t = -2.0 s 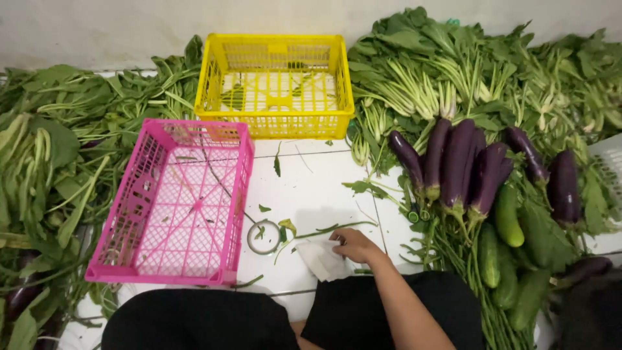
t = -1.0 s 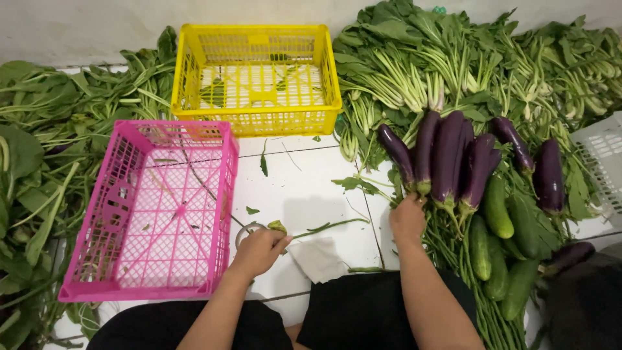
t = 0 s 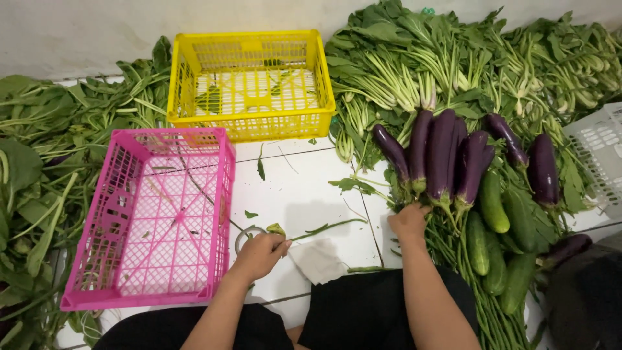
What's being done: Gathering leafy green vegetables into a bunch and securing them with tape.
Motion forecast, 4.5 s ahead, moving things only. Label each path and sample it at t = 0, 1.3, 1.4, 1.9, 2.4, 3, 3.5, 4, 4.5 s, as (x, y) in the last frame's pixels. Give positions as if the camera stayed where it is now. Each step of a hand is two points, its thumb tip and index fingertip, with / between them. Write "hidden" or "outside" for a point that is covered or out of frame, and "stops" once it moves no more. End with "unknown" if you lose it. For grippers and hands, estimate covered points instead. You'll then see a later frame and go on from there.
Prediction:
black and green scissors: (406, 199) (371, 189) stops
large leafy green stalk: (382, 74) (382, 74) (382, 74) (382, 74) (387, 61) (385, 50) (458, 53) (449, 99) (457, 142)
left hand: (285, 243)/(283, 259) (289, 237)/(282, 255) (288, 240)/(283, 253) (280, 248)/(284, 248) (283, 244)/(285, 243) (287, 239)/(287, 241) (291, 236)/(288, 243) (292, 235)/(290, 245) (293, 233)/(295, 241)
right hand: (396, 217)/(420, 206) (371, 201)/(380, 194) (372, 199)/(380, 191) (403, 137)/(405, 131) (399, 100)/(410, 91) (407, 77)/(417, 68) (534, 5)/(511, 0) (473, 54)/(465, 31) (481, 66)/(456, 47)

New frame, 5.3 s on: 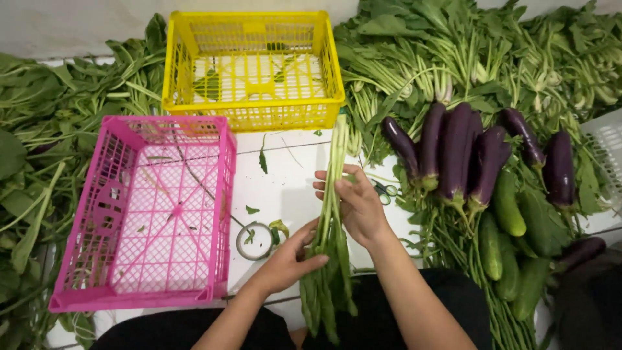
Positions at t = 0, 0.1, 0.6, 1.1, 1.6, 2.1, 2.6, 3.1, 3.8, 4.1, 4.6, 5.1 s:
large leafy green stalk: (329, 224) (326, 222) (321, 224) (308, 234) stops
leafy green stalk: hidden hidden hidden hidden hidden (365, 102) (367, 91) (364, 79) (375, 49) (367, 66) (368, 69) (366, 72)
left hand: (322, 260)/(322, 218) (313, 256)/(318, 216) (309, 245)/(313, 225) (296, 253)/(304, 254) (285, 253)/(289, 242) (285, 249)/(285, 246) (285, 243)/(285, 247) (285, 242)/(285, 242) (284, 242)/(286, 239) (284, 241)/(285, 238) (284, 243)/(287, 239) (284, 247)/(288, 243)
right hand: (339, 184)/(337, 170) (335, 187)/(335, 169) (315, 204)/(318, 161) (304, 208)/(304, 192) (310, 211)/(300, 198) (338, 179)/(331, 169) (372, 126)/(369, 118) (389, 90)/(391, 91) (408, 43)/(410, 37) (394, 94)/(389, 93) (384, 94)/(401, 78) (378, 95)/(388, 101)

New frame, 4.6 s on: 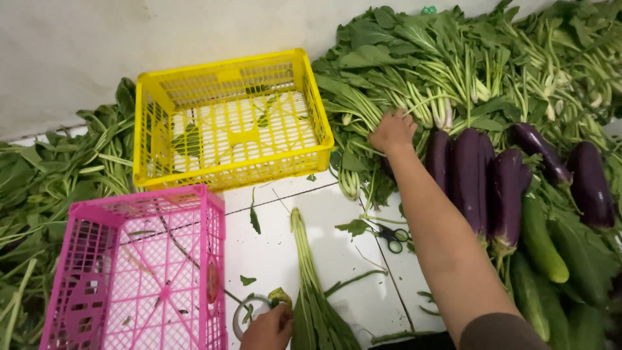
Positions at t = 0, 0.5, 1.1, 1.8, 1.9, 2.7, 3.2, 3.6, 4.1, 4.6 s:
small leafy green stalk with a yellow leaf: hidden (397, 82) (396, 82) (414, 59) (430, 51) (431, 186) (379, 270) (331, 265) (326, 265) (321, 277)
left hand: (287, 324)/(290, 317) (288, 325)/(292, 317) (284, 321)/(289, 321) (287, 327)/(290, 321) (288, 327)/(291, 322) (295, 329)/(289, 326) outside/(298, 345) (295, 348)/(298, 346) stops
right hand: (377, 135)/(392, 115) (370, 141)/(381, 144) (408, 105)/(409, 102) (445, 64)/(447, 66) (472, 42)/(470, 50) (446, 137)/(422, 119) (354, 218)/(363, 207) (322, 240)/(319, 220) (323, 236)/(318, 219) (312, 248)/(303, 237)

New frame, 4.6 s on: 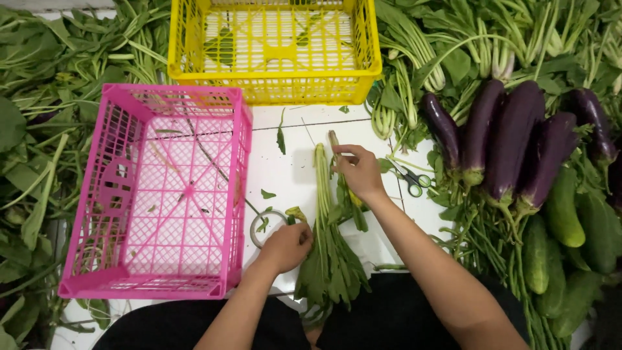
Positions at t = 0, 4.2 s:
roll of green tape: (269, 228) (292, 222)
right hand: (341, 160)/(334, 149) (307, 239)/(307, 215)

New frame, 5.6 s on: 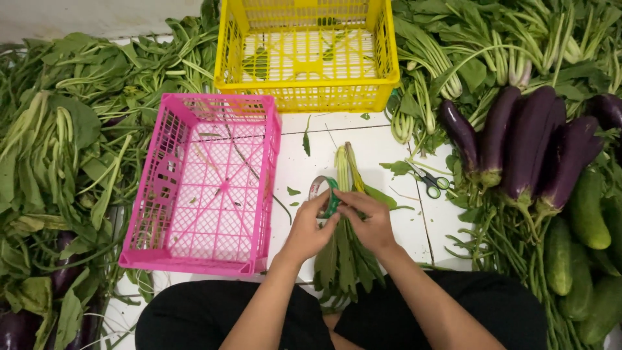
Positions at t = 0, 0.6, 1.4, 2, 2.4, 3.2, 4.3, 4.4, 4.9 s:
roll of green tape: (324, 197) (326, 194) (326, 194) (324, 194) (324, 195) (328, 202) (327, 205) (326, 206) (333, 216)
left hand: (336, 216)/(334, 187) (336, 218)/(336, 187) (339, 216)/(336, 191) (340, 216)/(333, 186) (340, 216)/(332, 187) (344, 221)/(340, 196) (342, 222)/(338, 205) (342, 221)/(338, 206) (345, 223)/(341, 210)
right hand: (338, 206)/(334, 190) (338, 207)/(338, 205) (341, 208)/(340, 199) (337, 207)/(340, 196) (341, 203)/(342, 198) (347, 199)/(345, 204) (343, 203)/(346, 191) (343, 203)/(342, 197) (351, 201)/(350, 192)

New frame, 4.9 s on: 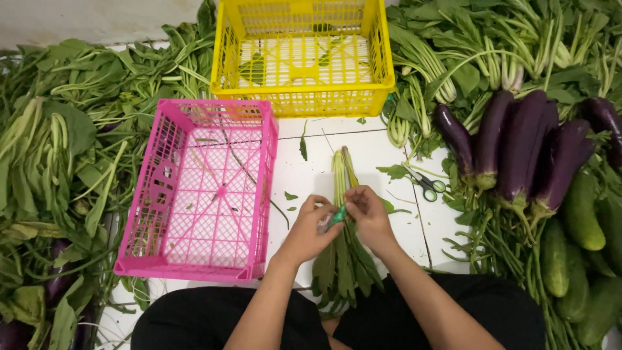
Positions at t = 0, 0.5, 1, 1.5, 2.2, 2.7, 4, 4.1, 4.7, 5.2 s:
black and green scissors: (425, 184) (425, 184) (425, 184) (425, 184) (425, 184) (424, 182) (432, 179) (415, 189) (368, 233) (365, 235)
roll of green tape: (330, 220) (332, 229) (333, 228) (330, 228) (329, 238) stops
left hand: (342, 226)/(338, 213) (348, 223)/(342, 209) (350, 237)/(343, 212) (342, 235)/(340, 214) (348, 242)/(353, 208) (349, 240)/(348, 206) (350, 247)/(349, 203) (351, 247)/(348, 203) (349, 242)/(345, 199) (350, 242)/(348, 200)
right hand: (347, 205)/(347, 195) (352, 197)/(354, 184) (351, 205)/(351, 204) (358, 199)/(358, 198) (355, 203)/(356, 200) (434, 180)/(433, 171) (436, 196)/(438, 181) (413, 203)/(416, 186) (369, 257)/(370, 232) (368, 257)/(371, 233)

